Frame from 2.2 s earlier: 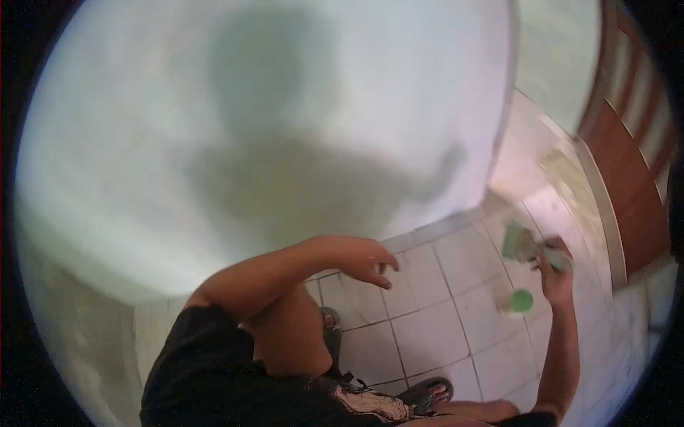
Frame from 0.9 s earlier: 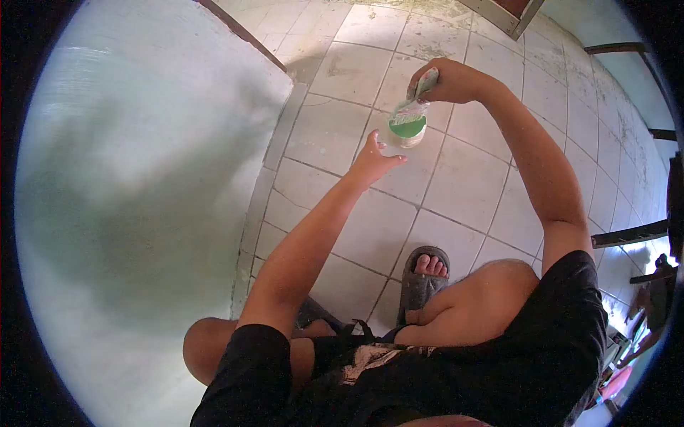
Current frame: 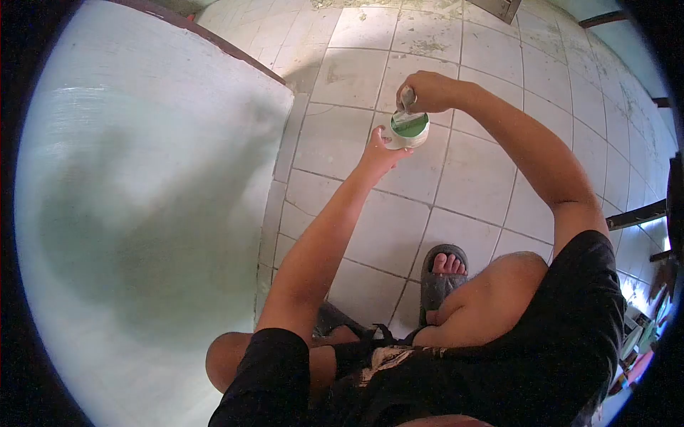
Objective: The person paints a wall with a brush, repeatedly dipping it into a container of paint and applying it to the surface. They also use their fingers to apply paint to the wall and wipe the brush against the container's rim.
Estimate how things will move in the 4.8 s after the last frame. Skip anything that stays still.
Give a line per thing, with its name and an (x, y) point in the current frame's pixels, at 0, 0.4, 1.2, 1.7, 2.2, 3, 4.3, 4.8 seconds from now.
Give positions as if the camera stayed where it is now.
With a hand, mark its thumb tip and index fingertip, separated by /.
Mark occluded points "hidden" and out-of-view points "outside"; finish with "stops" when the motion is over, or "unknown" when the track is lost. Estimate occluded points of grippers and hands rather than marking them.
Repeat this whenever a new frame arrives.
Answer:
paintbrush with pale handle: (406, 109) (407, 102) (416, 101) (410, 75) (262, 12) hidden (104, 63) (117, 62)
left hand: (412, 149)/(382, 127) (410, 150)/(382, 128) (410, 147)/(386, 107) (257, 191)/(248, 157) (78, 246)/(73, 220) (57, 253)/(64, 237) (78, 282)/(84, 270) (98, 229)/(105, 221)
right hand: (412, 114)/(405, 104) (414, 101)/(405, 95) (421, 104)/(415, 100) (422, 58)/(419, 53) outside unknown

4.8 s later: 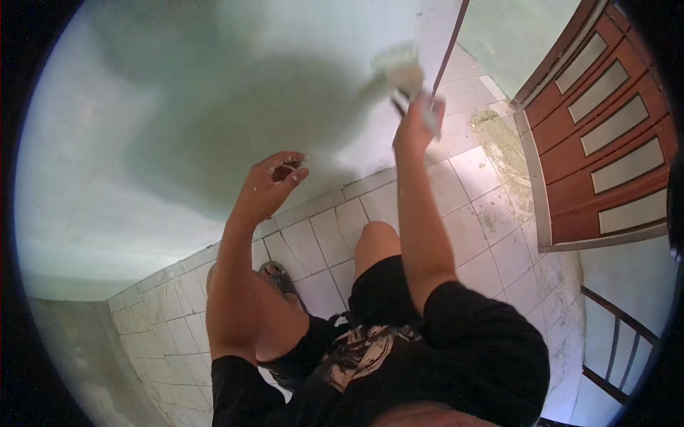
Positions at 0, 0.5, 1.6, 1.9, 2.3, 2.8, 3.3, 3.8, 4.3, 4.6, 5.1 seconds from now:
paintbrush with pale handle: (410, 84) (400, 115) outside (415, 98) outside outside (393, 166) (425, 79) (405, 89) outside (413, 162)
left hand: (304, 170)/(302, 159) (307, 165)/(304, 157) (302, 181)/(297, 169) (288, 186)/(284, 172) (285, 191)/(280, 175) (283, 193)/(279, 181) (302, 195)/(299, 180) (304, 186)/(302, 174) (288, 194)/(284, 179) (283, 196)/(280, 182) (337, 222)/(333, 208)
right hand: (416, 94)/(424, 94) (405, 113)/(408, 114) (446, 13)/(452, 10) (426, 97)/(428, 98) (405, 4)/(420, 14) outside (396, 162)/(400, 163) (437, 96)/(438, 92) (416, 92)/(424, 92) outside (418, 163)/(420, 155)

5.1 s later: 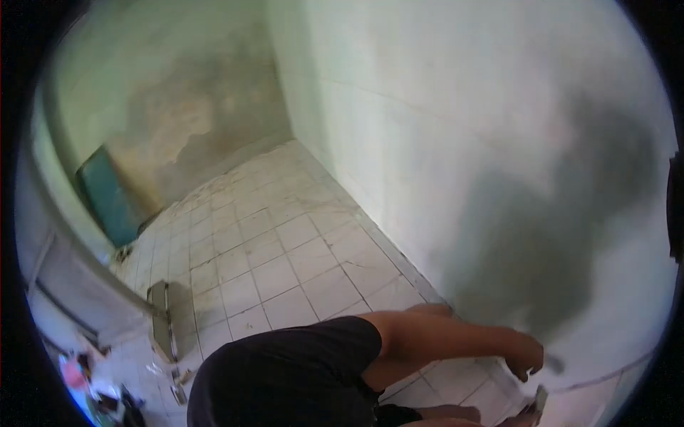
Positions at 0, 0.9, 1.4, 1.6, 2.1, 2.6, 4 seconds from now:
paintbrush with pale handle: (539, 404) hidden (632, 362) hidden (534, 387) (573, 380) (502, 394)
left hand: (520, 383)/(525, 374) (494, 393)/(501, 388) (503, 379)/(510, 374) (498, 378)/(503, 376) (487, 380)/(494, 376) (494, 386)/(504, 380) (481, 366)/(493, 363)

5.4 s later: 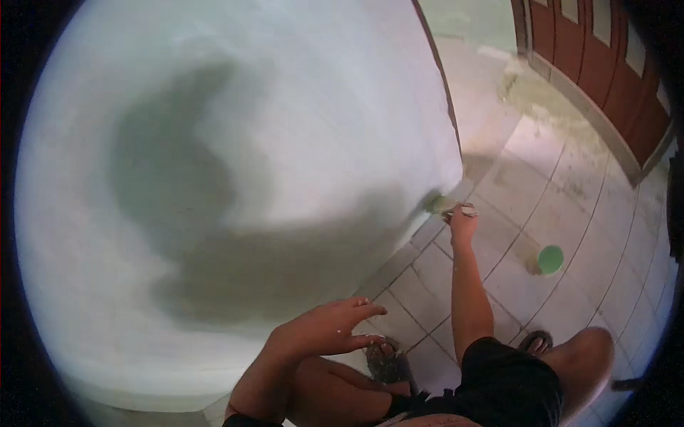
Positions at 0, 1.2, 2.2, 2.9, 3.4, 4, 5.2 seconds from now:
paintbrush with pale handle: (449, 207) outside outside hidden (441, 199) (431, 198) (437, 190)
left hand: (379, 341)/(382, 311) (386, 344)/(390, 310) (388, 360)/(389, 325) (392, 353)/(395, 320) (383, 360)/(387, 328) (397, 341)/(399, 311) (387, 325)/(384, 299)
right hand: (455, 201)/(455, 200) outside unknown

